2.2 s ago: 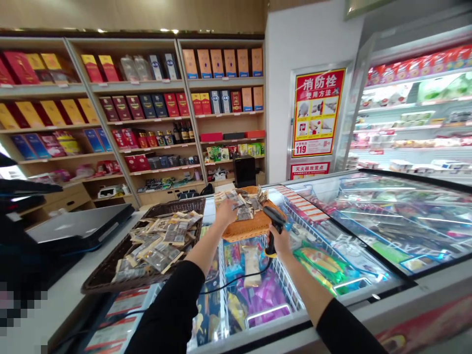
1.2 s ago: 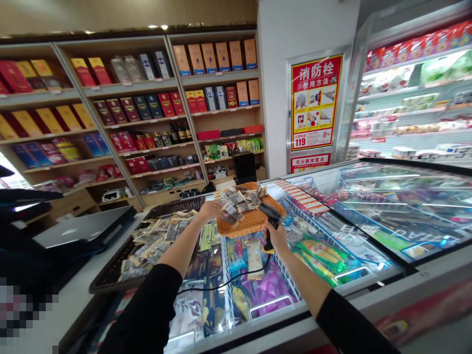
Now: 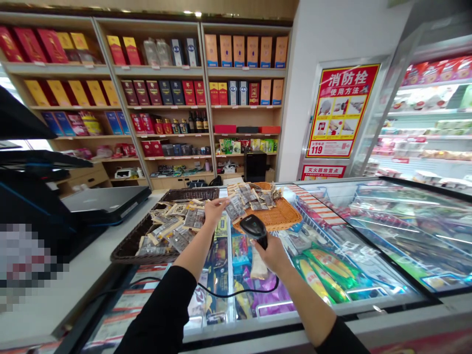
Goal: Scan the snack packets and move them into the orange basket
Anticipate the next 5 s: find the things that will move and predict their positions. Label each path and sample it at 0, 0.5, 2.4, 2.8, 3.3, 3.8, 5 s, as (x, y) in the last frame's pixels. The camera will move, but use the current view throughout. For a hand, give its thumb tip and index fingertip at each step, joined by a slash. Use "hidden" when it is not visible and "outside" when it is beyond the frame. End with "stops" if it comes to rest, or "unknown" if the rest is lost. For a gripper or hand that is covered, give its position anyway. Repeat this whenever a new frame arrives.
black and yellow barcode scanner: (258, 234) (274, 235) (283, 221) (290, 219) (288, 220) (247, 232) (245, 233)
clear snack packet: (234, 208) (220, 199) hidden hidden hidden hidden hidden
clear snack packet: hidden hidden hidden hidden (253, 205) (218, 206) (221, 205)
left hand: (230, 200)/(228, 200) (213, 190)/(213, 188) (221, 200)/(212, 196) (256, 205)/(258, 205) (253, 208)/(251, 205) (221, 205)/(220, 203) (220, 206)/(220, 204)
right hand: (254, 241)/(255, 240) (266, 230)/(269, 236) (277, 220)/(277, 223) (285, 215)/(285, 222) (283, 215)/(283, 224) (243, 238)/(245, 239) (240, 242)/(242, 248)

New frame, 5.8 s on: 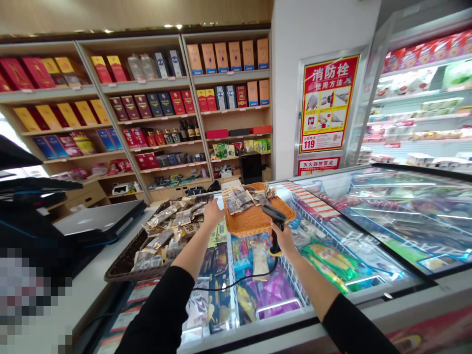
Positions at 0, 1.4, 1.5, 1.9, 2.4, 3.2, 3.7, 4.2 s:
black and yellow barcode scanner: (276, 223) (235, 234) (235, 234) (237, 232) (257, 228) (277, 217) (261, 225) (241, 237)
clear snack packet: hidden (213, 213) (212, 213) (210, 208) (199, 210) hidden hidden hidden
clear snack packet: hidden hidden hidden hidden hidden (242, 195) (222, 206) (218, 210)
left hand: (224, 208)/(218, 199) (213, 213)/(211, 211) (213, 213)/(211, 211) (207, 209)/(205, 204) (198, 216)/(201, 208) (243, 201)/(240, 199) (221, 207)/(218, 211) (217, 214)/(217, 211)
right hand: (269, 220)/(273, 229) (229, 242)/(233, 246) (229, 242)/(234, 247) (233, 239)/(236, 243) (251, 227)/(255, 234) (271, 215)/(273, 223) (254, 227)/(256, 232) (235, 244)/(237, 247)

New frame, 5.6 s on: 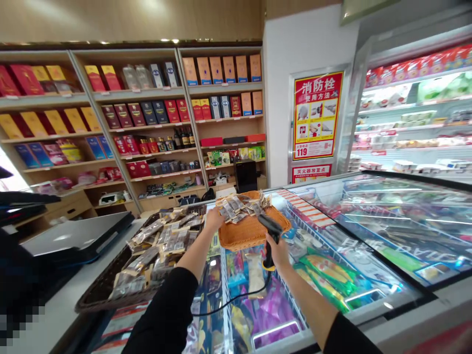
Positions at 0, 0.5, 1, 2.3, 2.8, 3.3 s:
black and yellow barcode scanner: (271, 236) (269, 232) (259, 239) (256, 244) (268, 238) (268, 234)
clear snack packet: hidden (233, 205) hidden (173, 229) hidden hidden
left hand: (223, 216)/(220, 209) (233, 207)/(228, 207) unknown
right hand: (265, 232)/(267, 241) (263, 229)/(264, 237) (251, 241)/(253, 247) (248, 243)/(252, 250) (261, 235)/(263, 242) (262, 231)/(263, 241)

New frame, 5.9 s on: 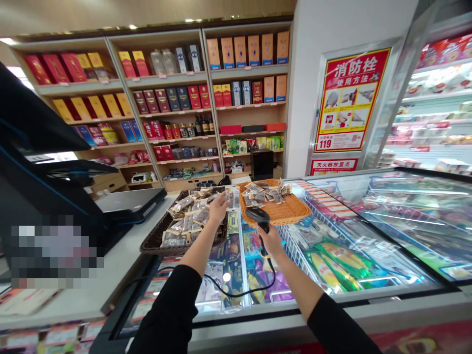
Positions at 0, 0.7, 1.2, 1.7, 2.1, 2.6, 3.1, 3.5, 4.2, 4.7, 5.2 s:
black and yellow barcode scanner: (261, 222) (295, 215) (302, 215) (301, 216) (263, 218) (254, 226) (258, 224) (262, 226) (294, 215) (292, 216) (259, 229)
clear snack packet: hidden hidden hidden (257, 192) (231, 202) (232, 203) (225, 197) (186, 204) hidden hidden hidden
clear snack packet: hidden hidden hidden hidden hidden hidden hidden hidden (254, 190) (253, 190) (233, 206)
left hand: (230, 200)/(227, 193) (235, 196)/(237, 194) unknown
right hand: (256, 226)/(258, 233) (288, 215)/(290, 222) (296, 210)/(297, 218) (296, 211)/(297, 219) (259, 223)/(260, 229) (249, 231)/(253, 238) (253, 228)/(255, 235) (257, 225)/(260, 233) (288, 211)/(289, 220) (288, 212)/(288, 220) (255, 237)/(257, 240)

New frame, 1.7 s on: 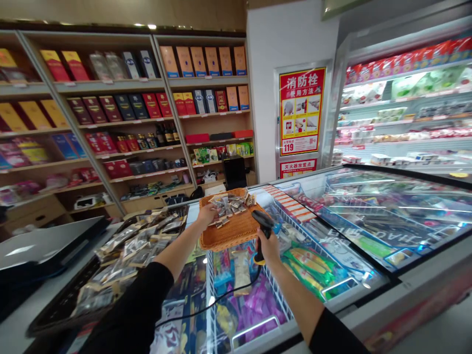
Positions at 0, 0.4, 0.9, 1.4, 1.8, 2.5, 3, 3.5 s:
black and yellow barcode scanner: (263, 231) (220, 244) (210, 256) (214, 253) (219, 254) (256, 232) (254, 233) (215, 259)
clear snack packet: (218, 209) (185, 228) (188, 228) (176, 223) (119, 243) hidden hidden hidden
clear snack packet: hidden hidden hidden hidden hidden (219, 206) (213, 208) (189, 232)
left hand: (223, 210)/(218, 210) (184, 230)/(182, 232) (180, 233)/(184, 232) (165, 230)/(169, 222) (123, 251)/(129, 241) (221, 212)/(214, 207) (209, 200)/(207, 205) (183, 228)/(185, 227)
right hand: (258, 227)/(260, 236) (214, 252)/(218, 258) (202, 265)/(209, 272) (206, 260)/(212, 267) (212, 255)/(218, 262) (250, 229)/(252, 237) (248, 230)/(251, 239) (209, 271)/(214, 273)

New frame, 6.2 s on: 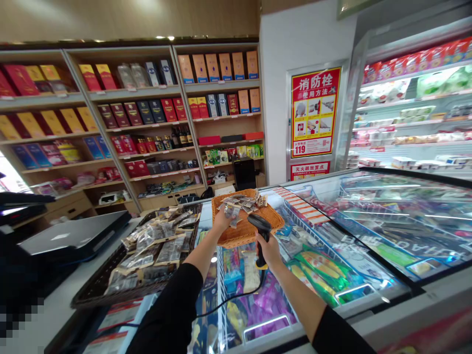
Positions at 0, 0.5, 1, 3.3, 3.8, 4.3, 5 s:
black and yellow barcode scanner: (262, 234) (231, 247) (232, 249) (263, 234) (237, 241) stops
clear snack packet: (231, 211) (206, 217) (208, 218) hidden hidden hidden hidden
clear snack packet: hidden hidden hidden hidden (213, 218) (214, 218) (163, 221)
left hand: (235, 218)/(231, 210) (206, 218)/(208, 217) (208, 220)/(209, 221) unknown
right hand: (255, 230)/(258, 239) (225, 257)/(229, 264) (226, 257)/(230, 264) (256, 232)/(259, 239) (231, 247)/(235, 254) (228, 250)/(233, 259) (230, 250)/(235, 258)

